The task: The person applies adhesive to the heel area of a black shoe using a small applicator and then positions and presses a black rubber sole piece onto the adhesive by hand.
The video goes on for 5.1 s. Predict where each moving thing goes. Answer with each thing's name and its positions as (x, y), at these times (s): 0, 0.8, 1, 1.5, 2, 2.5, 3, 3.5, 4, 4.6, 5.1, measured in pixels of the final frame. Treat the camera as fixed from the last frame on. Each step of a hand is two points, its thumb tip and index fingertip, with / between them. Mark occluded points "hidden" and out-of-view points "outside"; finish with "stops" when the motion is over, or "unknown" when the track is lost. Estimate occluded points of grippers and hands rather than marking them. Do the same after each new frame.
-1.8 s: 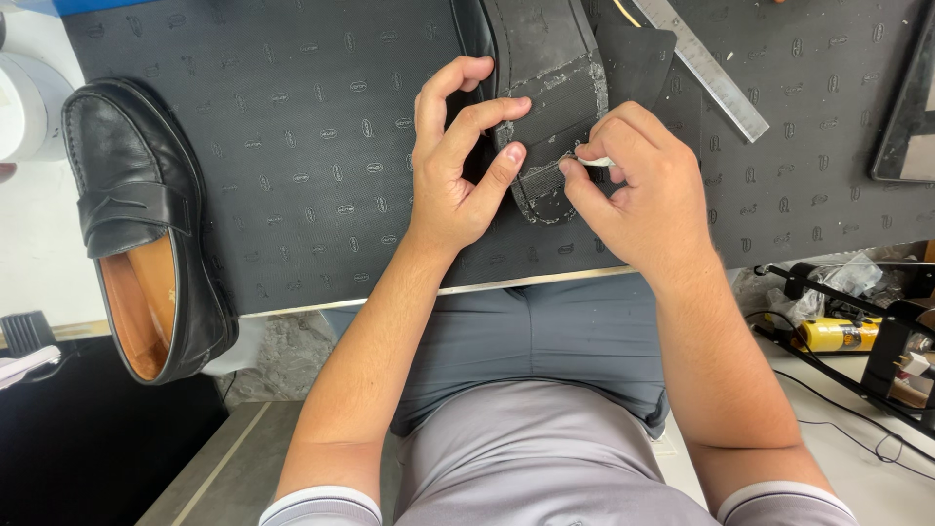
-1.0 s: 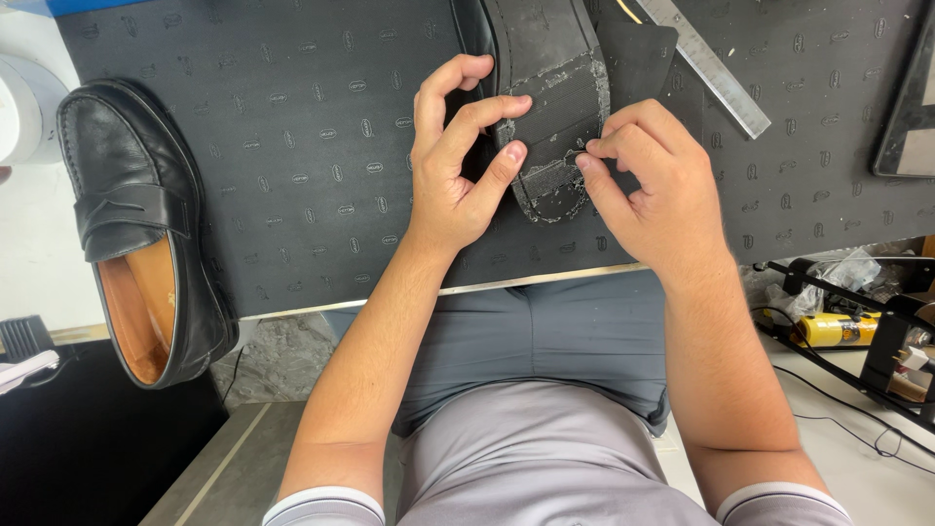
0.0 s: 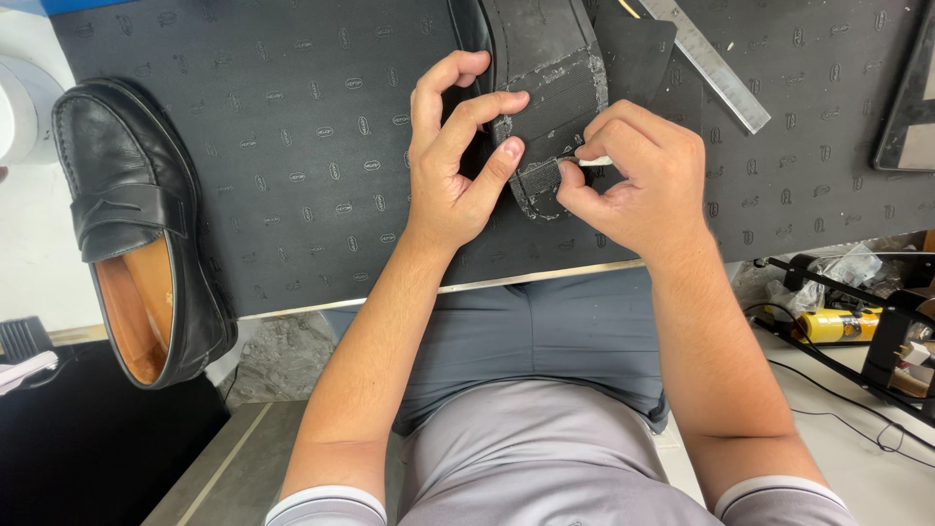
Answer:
small white-handled blade tool: (592, 161) (632, 120) (633, 125) (628, 130) stops
left hand: (524, 143)/(521, 104) (548, 175)/(554, 153) (548, 175)/(552, 159) (538, 160)/(541, 156) (536, 179)/(535, 160) (554, 165)/(541, 162) (549, 167)/(532, 166) (550, 187)/(537, 166) (553, 173)/(543, 167) (542, 170)/(531, 172) (552, 180)/(538, 179)
right hand: (566, 165)/(592, 158) (580, 135)/(604, 88) (578, 145)/(601, 91) (572, 150)/(597, 86) stops

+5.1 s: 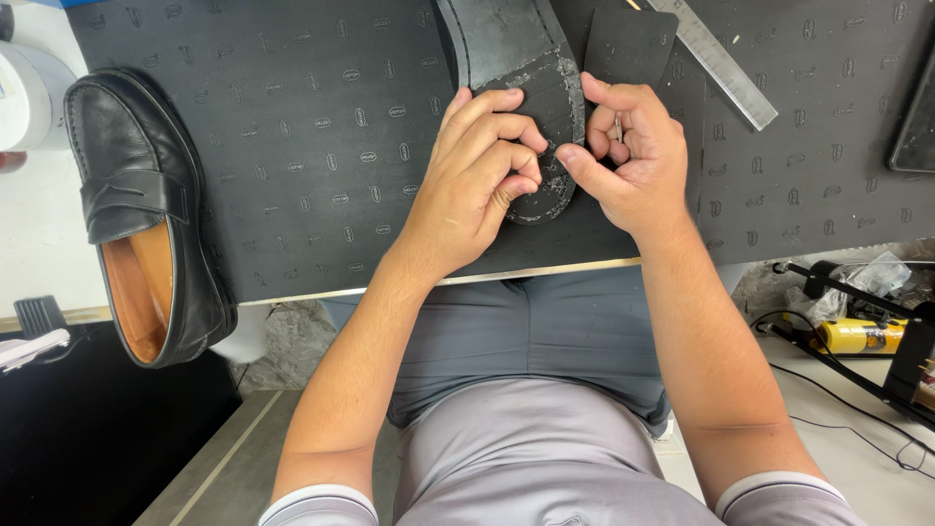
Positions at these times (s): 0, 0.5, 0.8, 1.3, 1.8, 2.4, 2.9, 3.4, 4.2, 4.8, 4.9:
small white-handled blade tool: (618, 129) (619, 130) (615, 129) (616, 129) (622, 128) (618, 131) (619, 131) (620, 131) (632, 121) (631, 133) (674, 143)
left hand: (542, 179)/(528, 178) (547, 173)/(540, 166) (534, 165)/(523, 173) (532, 173)/(520, 188) (561, 207)/(544, 172) (543, 178)/(535, 176) (539, 186)/(536, 191) (543, 182)/(533, 191) (534, 164)/(533, 171) (522, 190)/(543, 165) (521, 190)/(542, 162)

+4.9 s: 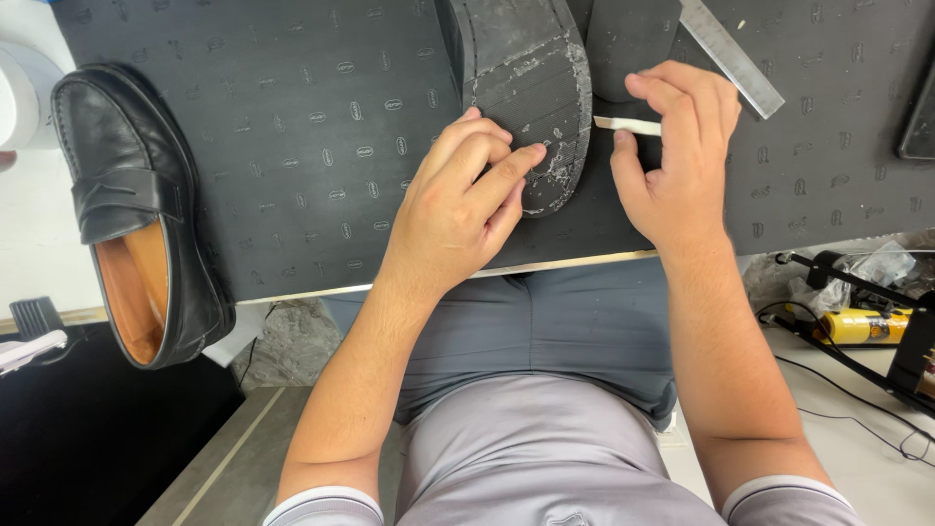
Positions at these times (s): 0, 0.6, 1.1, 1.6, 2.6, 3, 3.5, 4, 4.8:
small white-handled blade tool: (628, 126) (628, 126) (628, 126) (628, 126) (696, 104) (585, 160) (582, 165) (556, 165) (558, 156)
scrap of translucent film: hidden hidden (495, 171) (591, 174) (631, 101) hidden hidden hidden hidden
left hand: (520, 184)/(542, 156) (530, 167)/(520, 167) (486, 138)/(481, 127) (518, 174)/(516, 125) (541, 200)/(523, 128) stops
right hand: (626, 137)/(630, 96) (562, 162)/(577, 109) (565, 158)/(578, 106) (603, 147)/(609, 115) (658, 121)/(691, 99) (568, 154)/(568, 143) (558, 158)/(556, 147) (555, 153)/(556, 155) (552, 166)/(555, 159)

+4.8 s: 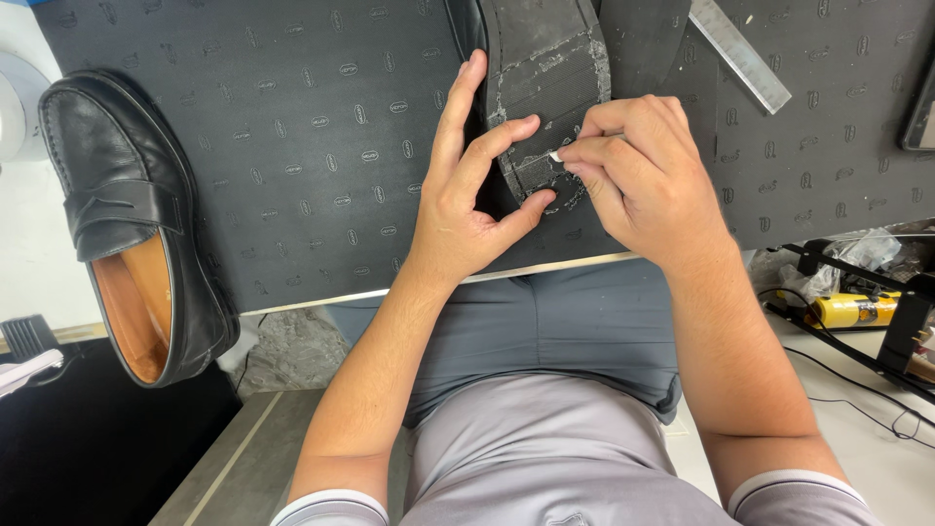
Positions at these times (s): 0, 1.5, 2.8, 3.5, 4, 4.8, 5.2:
black shoe with worn, glue-flecked sole: (544, 83) (550, 82) (531, 88) (537, 86) (535, 87) (527, 87) (525, 86)
small white-handled blade tool: (573, 152) (650, 104) (630, 124) stops
left hand: (554, 195)/(536, 126) (547, 183)/(553, 137) (524, 167)/(528, 142) (541, 181)/(539, 171) (532, 168)/(515, 166) (521, 193)/(540, 172) (526, 182)/(510, 185)
right hand: (566, 162)/(570, 156) (629, 110)/(627, 86) (606, 135)/(600, 135) (572, 143)/(618, 137) (570, 142)/(616, 136) (570, 153)/(617, 136) (568, 152)/(614, 135)

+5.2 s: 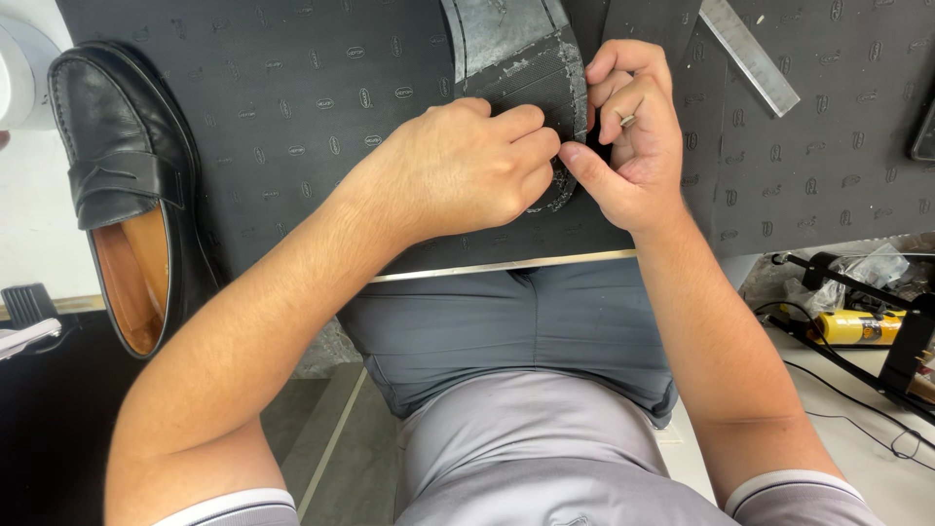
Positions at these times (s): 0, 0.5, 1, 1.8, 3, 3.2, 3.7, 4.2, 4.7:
small white-handled blade tool: (628, 120) (630, 118) (633, 115) (642, 116) (642, 111) stops
left hand: (519, 174)/(504, 177) (526, 168)/(514, 157) (519, 175)/(525, 162) (534, 175)/(517, 164) (539, 183)/(541, 166) (541, 175)/(560, 153) (515, 185)/(521, 152) (521, 196)/(521, 175) (525, 168)/(522, 161)

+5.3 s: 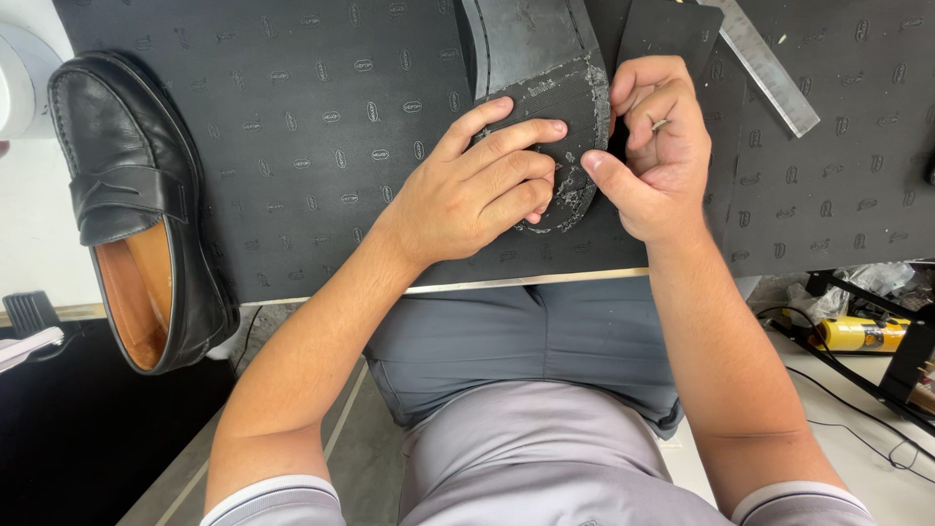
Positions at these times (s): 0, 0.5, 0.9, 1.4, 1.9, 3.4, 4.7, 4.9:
small white-handled blade tool: (659, 124) (659, 117) (661, 117) (662, 115) (661, 129) (656, 152) (620, 150) (622, 147)
left hand: (553, 199)/(538, 194) (533, 193)/(541, 179) (554, 200)/(547, 193) (552, 212)/(535, 200) (543, 219)/(529, 204) (512, 178)/(497, 138) (538, 179)/(523, 123) (537, 179)/(522, 123)
right hand: (589, 157)/(639, 145) (591, 153)/(640, 141) (594, 149)/(642, 136) (596, 147)/(644, 136) (588, 162)/(639, 142) (620, 159)/(652, 151) (583, 183)/(588, 182) (597, 185)/(599, 186)

